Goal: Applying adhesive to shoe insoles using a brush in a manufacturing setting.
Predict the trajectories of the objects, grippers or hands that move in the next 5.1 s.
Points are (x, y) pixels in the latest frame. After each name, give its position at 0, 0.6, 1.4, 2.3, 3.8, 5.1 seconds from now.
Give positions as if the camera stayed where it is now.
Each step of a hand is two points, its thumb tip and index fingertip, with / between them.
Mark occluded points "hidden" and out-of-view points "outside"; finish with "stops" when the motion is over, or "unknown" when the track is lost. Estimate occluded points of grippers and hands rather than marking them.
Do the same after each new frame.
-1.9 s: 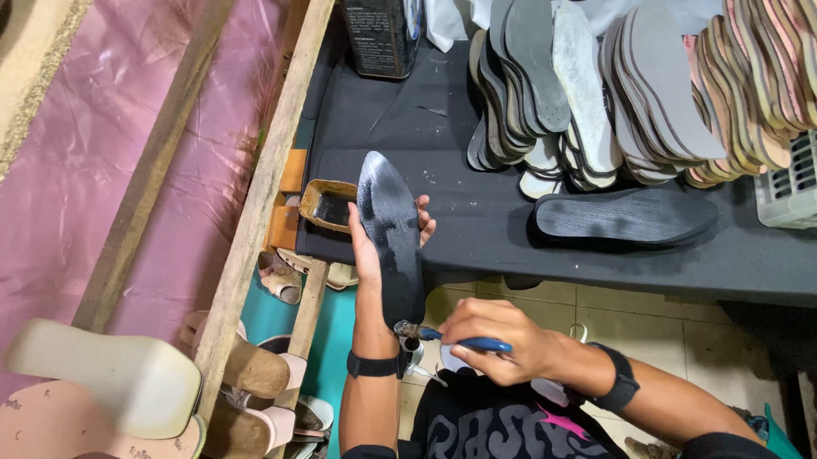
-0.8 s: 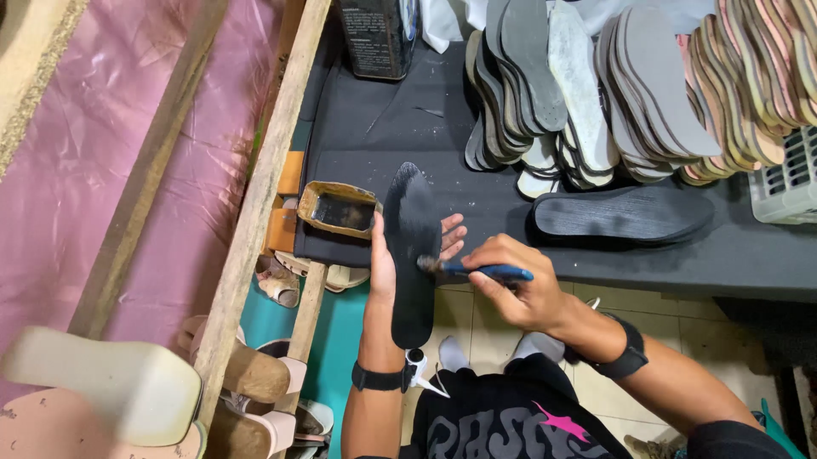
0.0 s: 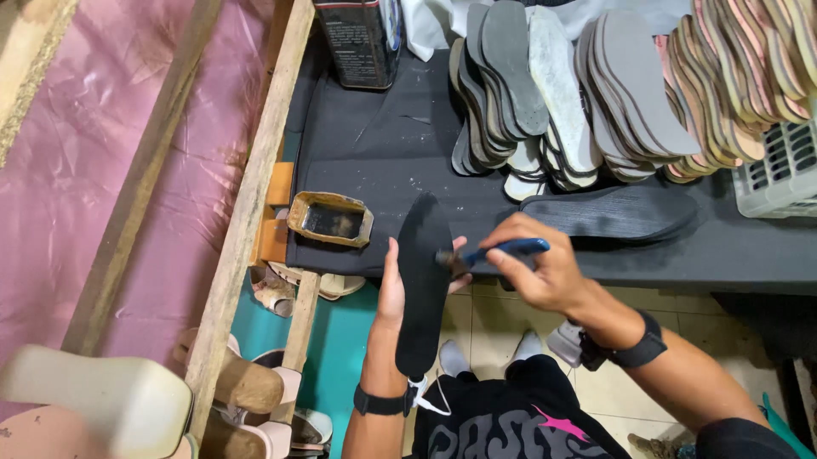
black insole: (423, 286) (440, 290) (437, 293) (440, 298) (481, 256) (584, 316)
blue-handled brush: (492, 252) (492, 246) (500, 261) (477, 268) (542, 323) (731, 313)
left hand: (387, 239)/(445, 231) (412, 241)/(463, 243) (409, 244)/(461, 245) (418, 241)/(468, 240) (453, 203)/(501, 197) (556, 262)/(596, 252)
right hand: (496, 253)/(489, 246) (497, 276)/(480, 255) (493, 278)/(490, 266) (484, 309)/(471, 281) (527, 344)/(527, 330) (697, 311)/(691, 299)

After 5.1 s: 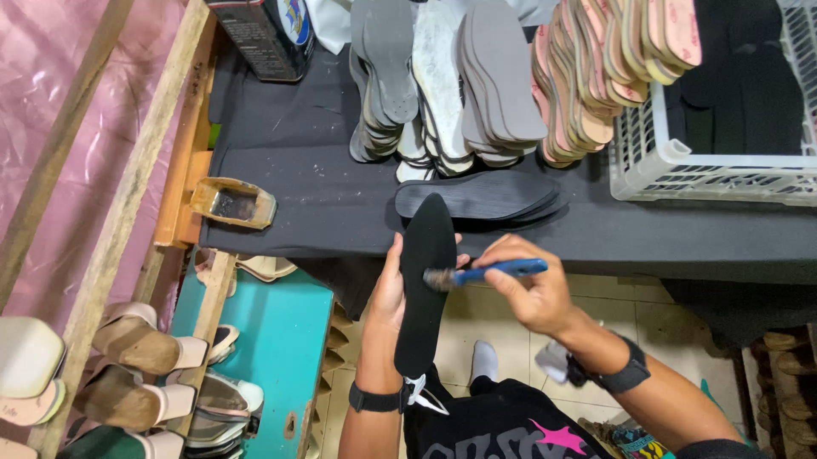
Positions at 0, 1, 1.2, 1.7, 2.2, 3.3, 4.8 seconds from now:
black insole: (424, 287) (268, 310) (260, 317) (252, 314) (305, 275) (792, 222) (740, 60)
blue-handled brush: (485, 272) (289, 218) (232, 194) (226, 204) (212, 204) stops
left hand: (395, 235)/(442, 226) (204, 274)/(244, 251) (194, 282)/(235, 258) (186, 276)/(226, 253) (288, 261)/(334, 254) (732, 162)/(772, 182) outside
right hand: (490, 276)/(484, 264) (292, 223)/(286, 217) (235, 208)/(221, 197) (241, 245)/(211, 215) (315, 268)/(310, 233) outside outside

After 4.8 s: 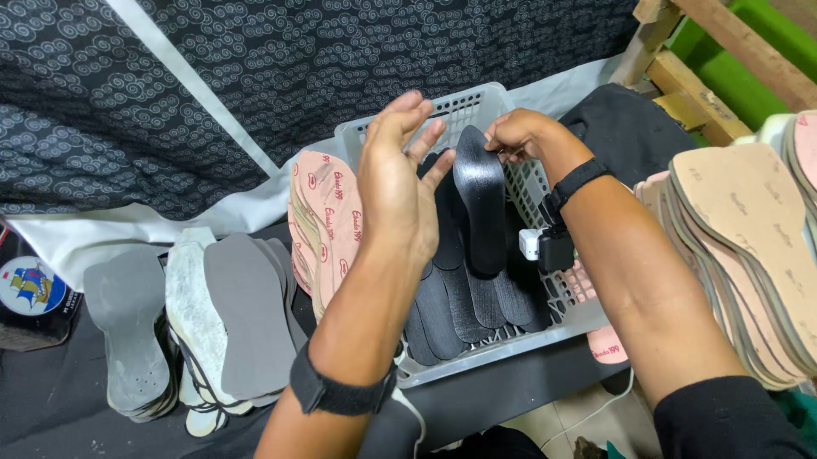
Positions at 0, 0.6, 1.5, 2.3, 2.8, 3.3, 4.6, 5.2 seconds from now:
black insole: (259, 440) (259, 440) (259, 440) (248, 444) (250, 439) outside outside outside
left hand: (405, 116)/(413, 96) (408, 148)/(414, 133) outside outside outside outside outside outside
right hand: (487, 146)/(485, 145) (469, 119)/(470, 113) outside/(360, 439) (275, 456)/(294, 415) (278, 449)/(298, 407) (273, 450)/(287, 419) outside outside

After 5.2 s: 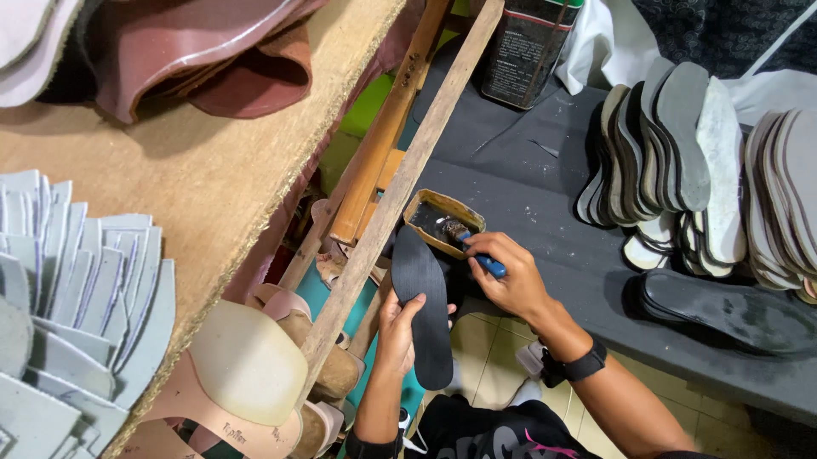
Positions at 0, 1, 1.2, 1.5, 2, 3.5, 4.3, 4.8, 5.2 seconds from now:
blue-handled brush: (475, 249) (503, 255) (526, 251) (549, 283) (528, 325) (540, 374) (608, 421) (690, 433) outside
black insole: (423, 307) (448, 317) (461, 326) (484, 328) (483, 334) (495, 311) (543, 303) (601, 321) (613, 334)
left hand: (423, 294)/(426, 278) (403, 288)/(465, 284) (421, 288)/(478, 291) (449, 290)/(499, 287) (452, 293)/(493, 291) (435, 263)/(514, 264) (506, 256)/(556, 260) (566, 270)/(619, 279) (577, 286)/(627, 284)
right hand: (471, 260)/(472, 251) (508, 263)/(506, 252) (537, 256)/(537, 245) (561, 291)/(558, 280) (530, 346)/(530, 330) (551, 407)/(541, 389) (624, 457)/(614, 437) outside/(707, 453) outside

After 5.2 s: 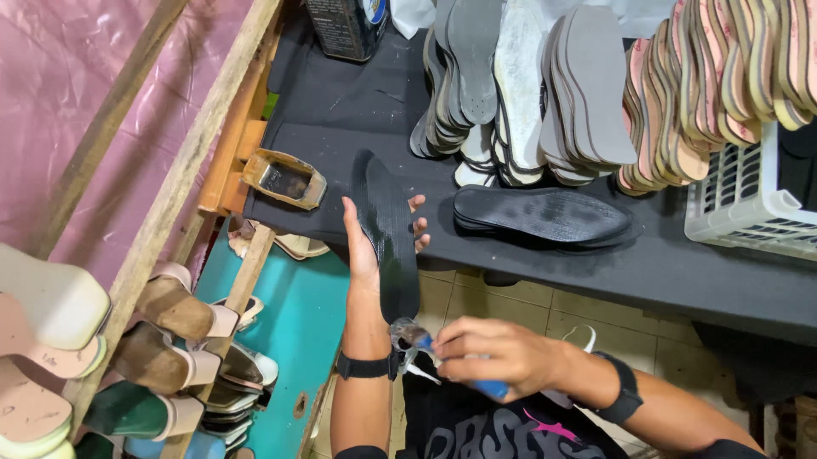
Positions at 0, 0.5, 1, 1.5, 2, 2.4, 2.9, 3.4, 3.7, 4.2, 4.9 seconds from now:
blue-handled brush: (449, 360) (496, 306) (478, 350) (480, 357) (490, 305) (510, 268) (484, 359) (500, 286) (490, 337) (517, 255) (507, 286)
black insole: (391, 238) (411, 245) (400, 238) (401, 237) (422, 256) (429, 274) (417, 276) (431, 286) (428, 289) (444, 303) (434, 306)
left hand: (342, 198)/(409, 193) (366, 208)/(433, 197) (353, 205)/(414, 190) (352, 204)/(414, 189) (375, 219)/(451, 221) (387, 232)/(454, 225) (377, 234)/(440, 223) (397, 237)/(455, 232) (397, 241)/(450, 238) (418, 254)/(467, 257) (410, 253)/(456, 257)
right hand: (462, 378)/(446, 368) (492, 324)/(490, 312) (484, 381)/(475, 363) (482, 379)/(476, 369) (490, 314)/(487, 305) (504, 284)/(503, 273) (488, 379)/(480, 372) (505, 314)/(496, 292) (491, 357)/(485, 344) (513, 273)/(510, 261) (508, 298)/(508, 292)

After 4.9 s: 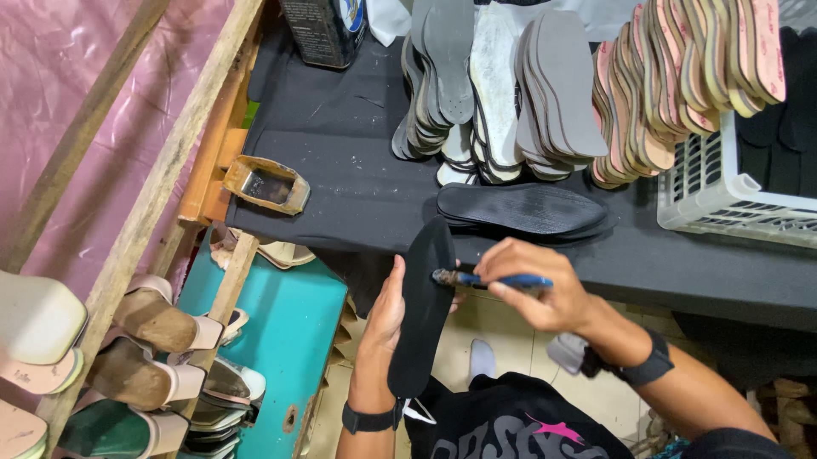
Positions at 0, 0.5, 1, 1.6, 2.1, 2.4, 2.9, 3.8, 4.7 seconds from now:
blue-handled brush: (492, 279) (482, 273) (487, 258) (465, 277) (449, 338) (462, 246) (373, 317) (282, 247) (257, 184)
black insole: (423, 306) (425, 308) (431, 304) (417, 306) (412, 298) (410, 302) (353, 287) (246, 257) (231, 263)
left hand: (397, 254)/(442, 257) (397, 255)/(444, 260) (400, 252)/(450, 258) (376, 259)/(438, 261) (369, 252)/(429, 247) (367, 257)/(427, 253) (297, 247)/(372, 242) (202, 227)/(253, 209) (186, 234)/(232, 215)
right hand: (493, 291)/(492, 285) (490, 299)/(474, 282) (480, 282)/(478, 268) (466, 285)/(463, 277) (451, 356)/(444, 348) (459, 255)/(456, 245) (373, 333)/(368, 324) (283, 248)/(283, 244) (285, 220)/(243, 192)

